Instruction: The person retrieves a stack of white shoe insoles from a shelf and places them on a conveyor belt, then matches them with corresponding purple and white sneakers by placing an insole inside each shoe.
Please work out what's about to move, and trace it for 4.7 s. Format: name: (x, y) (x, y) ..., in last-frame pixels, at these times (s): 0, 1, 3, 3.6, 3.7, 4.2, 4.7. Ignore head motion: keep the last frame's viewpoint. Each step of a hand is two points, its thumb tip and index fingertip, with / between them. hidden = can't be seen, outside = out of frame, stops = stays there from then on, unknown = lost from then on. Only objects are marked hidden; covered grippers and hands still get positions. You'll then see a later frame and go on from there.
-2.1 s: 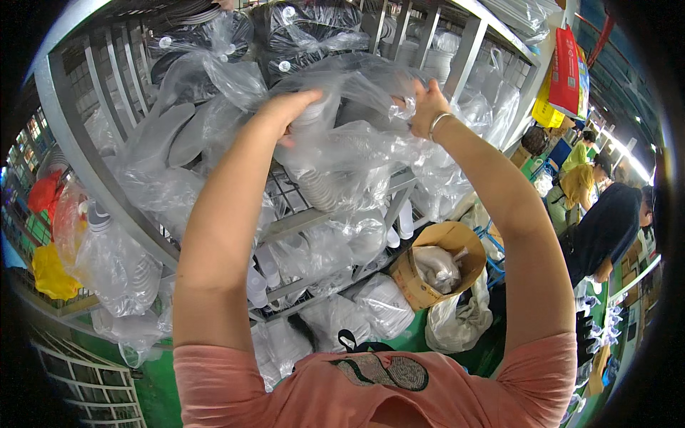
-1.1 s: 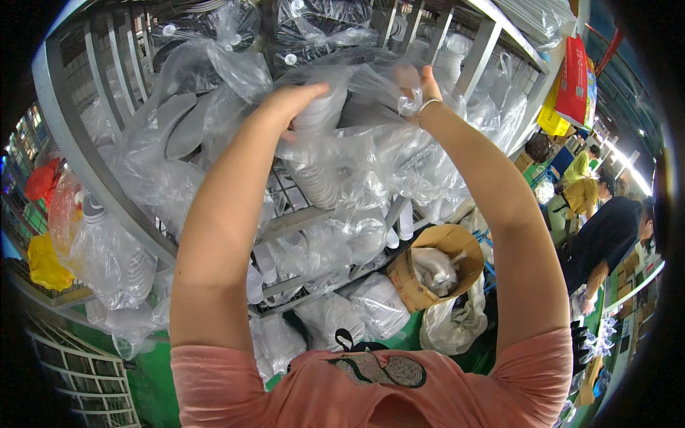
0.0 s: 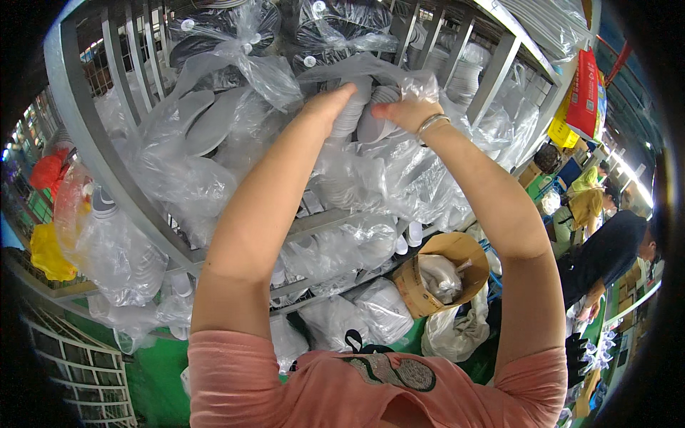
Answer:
stack of white insoles: (349, 109) (360, 188) outside stops
stack of white insoles: (378, 116) (513, 254) hidden hidden hidden hidden hidden
left hand: (358, 84)/(349, 96) (359, 268)/(365, 232) unknown
right hand: (379, 111)/(392, 96) (512, 311)/(531, 279) unknown

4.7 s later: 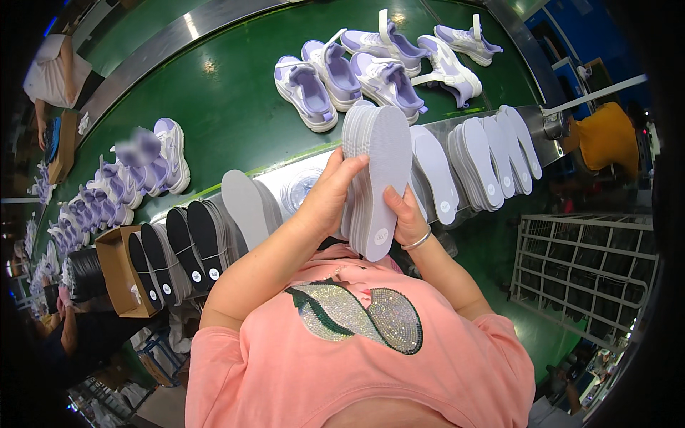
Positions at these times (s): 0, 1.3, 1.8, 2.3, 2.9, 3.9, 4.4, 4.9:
stack of white insoles: (249, 207) (266, 203) (302, 156) (414, 183) (425, 175) (421, 169) (411, 169) (423, 177)
stack of white insoles: (377, 177) (446, 165) (459, 166) (459, 166) (459, 156) (456, 163) (454, 166) (461, 168)
left hand: (365, 153)/(366, 142) (280, 206)/(262, 213) (299, 233)/(311, 157) (408, 168)/(406, 176) (427, 174)/(402, 165) (426, 166)/(413, 167) (420, 173)/(376, 155) (430, 168)/(390, 169)
right hand: (389, 188)/(377, 163) (419, 185)/(419, 163) (325, 205)/(284, 205) (435, 201)/(427, 202) (459, 176)/(477, 156) (459, 178)/(450, 164) (451, 197)/(478, 160) (469, 179)/(463, 163)

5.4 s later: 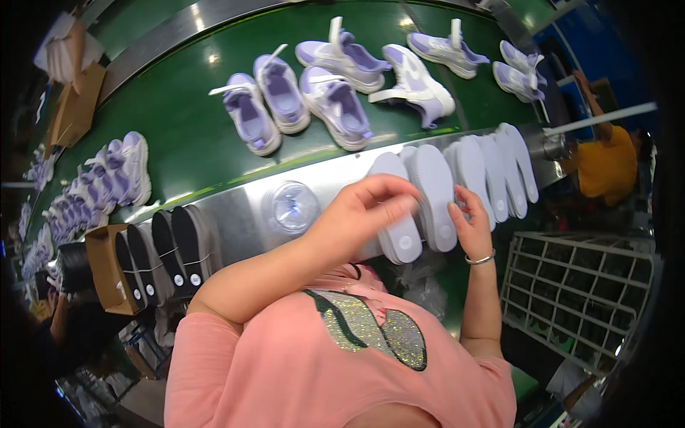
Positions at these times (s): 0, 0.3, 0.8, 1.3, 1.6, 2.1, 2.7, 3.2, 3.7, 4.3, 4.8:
stack of white insoles: (433, 196) (447, 189) stops
clear plastic bottle: (292, 207) (292, 207) (292, 207) (292, 207) (292, 207) (292, 207) (311, 206) (232, 190) (134, 264) (138, 259) (138, 259)
purple and white sneaker: (252, 113) (252, 113) (252, 113) (252, 113) (252, 113) (238, 101) (252, 114) (199, 147) (251, 122) (305, 196) (317, 199)
purple and white sneaker: (281, 92) (281, 92) (281, 92) (281, 92) (281, 92) (277, 91) (289, 99) (236, 119) (278, 98) (338, 175) (363, 185)
purple and white sneaker: (336, 107) (336, 107) (336, 107) (336, 107) (342, 92) (359, 86) stops
purple and white sneaker: (342, 63) (342, 63) (342, 63) (342, 63) (347, 55) (389, 70) stops
purple and white sneaker: (418, 83) (418, 83) (435, 72) (421, 69) stops
left hand: (404, 210)/(410, 198) outside (134, 324)/(204, 332) (455, 214)/(436, 223) (452, 223)/(460, 214) (282, 137)/(265, 105) (296, 135)/(288, 116) (226, 223)/(223, 218) (142, 277)/(128, 275) (313, 202)/(291, 176) (314, 160)/(314, 161)
right hand: (450, 207)/(457, 189) (392, 121)/(394, 106) (447, 76)/(452, 70) (360, 100)/(356, 77) (368, 84)/(377, 80) (378, 156)/(380, 140) (329, 230)/(339, 217) (277, 200)/(268, 174) (298, 142)/(286, 121) (356, 232)/(348, 222) (423, 193)/(438, 180)

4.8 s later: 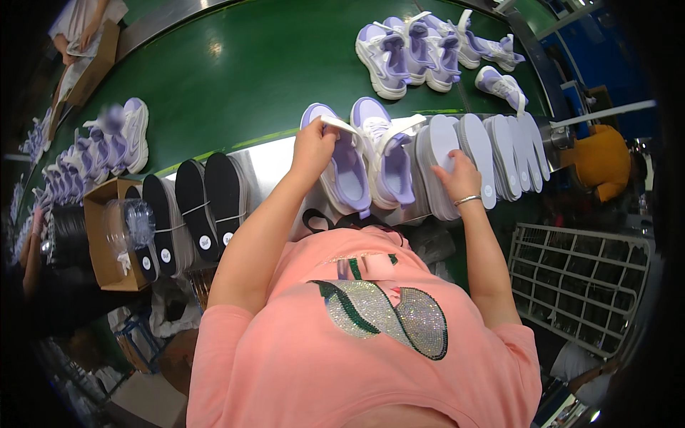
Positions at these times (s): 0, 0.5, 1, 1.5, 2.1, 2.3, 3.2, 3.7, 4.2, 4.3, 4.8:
purple and white sneaker: (338, 160) (325, 163) (324, 159) (331, 159) (340, 157) (331, 154) (315, 145) stops
purple and white sneaker: (383, 152) (383, 152) (383, 152) (383, 152) (383, 152) (383, 152) (398, 161) (387, 153) stops
single white insole: (444, 153) (344, 166) (349, 163) (353, 169) (357, 176) (352, 174) (326, 163) stops
single white insole: hidden hidden hidden hidden hidden hidden (448, 201) (412, 169) (410, 169) stops
left hand: (337, 121)/(335, 125) (324, 123)/(323, 130) (332, 148)/(318, 128) (333, 155)/(322, 129) (336, 154)/(331, 131) (326, 155)/(325, 129) (403, 134)/(387, 126) (388, 135)/(377, 131) (392, 135)/(380, 129) stops
right hand: (438, 167)/(453, 156) (367, 191)/(368, 186) (371, 182)/(371, 177) (359, 184)/(353, 177) (372, 203)/(367, 194) (357, 208)/(349, 188) (442, 192)/(441, 198) (428, 193)/(434, 183) (402, 177)/(404, 176) (401, 175)/(402, 174) (420, 201)/(419, 198)

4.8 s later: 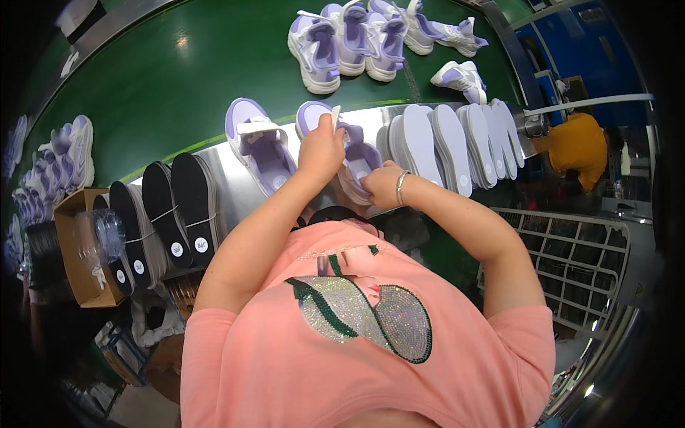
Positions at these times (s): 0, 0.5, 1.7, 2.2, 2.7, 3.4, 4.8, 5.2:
purple and white sneaker: (259, 147) (249, 140) (167, 75) stops
purple and white sneaker: (340, 150) (297, 146) (203, 57) stops
purple and white sneaker: (314, 52) (314, 52) (314, 52) (306, 81) (318, 138) (314, 146) (322, 145) (324, 145)
purple and white sneaker: (347, 37) (347, 37) (347, 37) (340, 50) (366, 118) (395, 115) stops
single white insole: (359, 167) (312, 165) hidden hidden hidden hidden hidden hidden
left hand: (343, 133)/(330, 127) (299, 165)/(269, 121) (289, 158)/(282, 140) (292, 117)/(278, 108) (321, 138)/(305, 119) (301, 117)/(301, 115) (322, 146)/(314, 131) (324, 144)/(314, 130)
right hand: (373, 199)/(373, 195) (319, 208)/(317, 194) (415, 31)/(413, 22) (328, 93)/(337, 91) (392, 161)/(393, 149) (419, 156)/(423, 154) (345, 172)/(337, 166) (349, 178)/(348, 170)

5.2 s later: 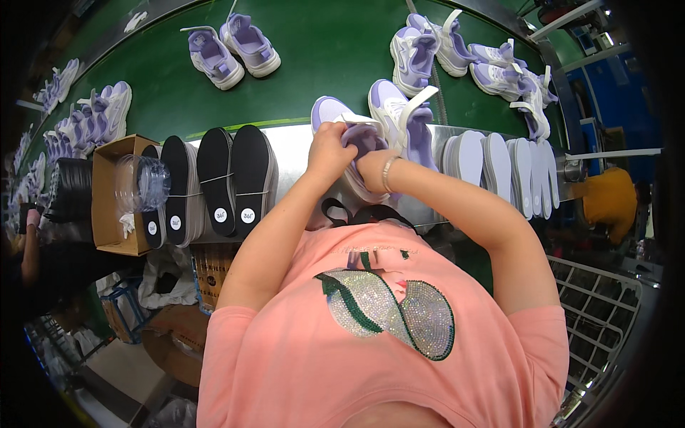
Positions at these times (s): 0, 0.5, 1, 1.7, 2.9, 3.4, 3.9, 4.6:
purple and white sneaker: (349, 148) (357, 150) (349, 149) (383, 127) stops
purple and white sneaker: (402, 125) (402, 125) (402, 125) (425, 126) (429, 145) (434, 146) (443, 148) (448, 150)
single white insole: hidden hidden (354, 169) (384, 150) stops
single white insole: hidden hidden hidden hidden (463, 191) (437, 163) stops
left hand: (351, 147)/(345, 132) (356, 126)/(357, 126) (338, 103)/(344, 120) (136, 160)/(132, 156) (430, 127)/(416, 126) (421, 123)/(407, 128) (425, 123)/(413, 127) (429, 123)/(418, 129)
right hand: (371, 184)/(372, 177) (371, 156)/(368, 145) (362, 142)/(363, 142) (418, 174)/(425, 158) (451, 180)/(453, 187) (451, 186)/(457, 181) (426, 178)/(426, 177) (440, 196)/(442, 195)

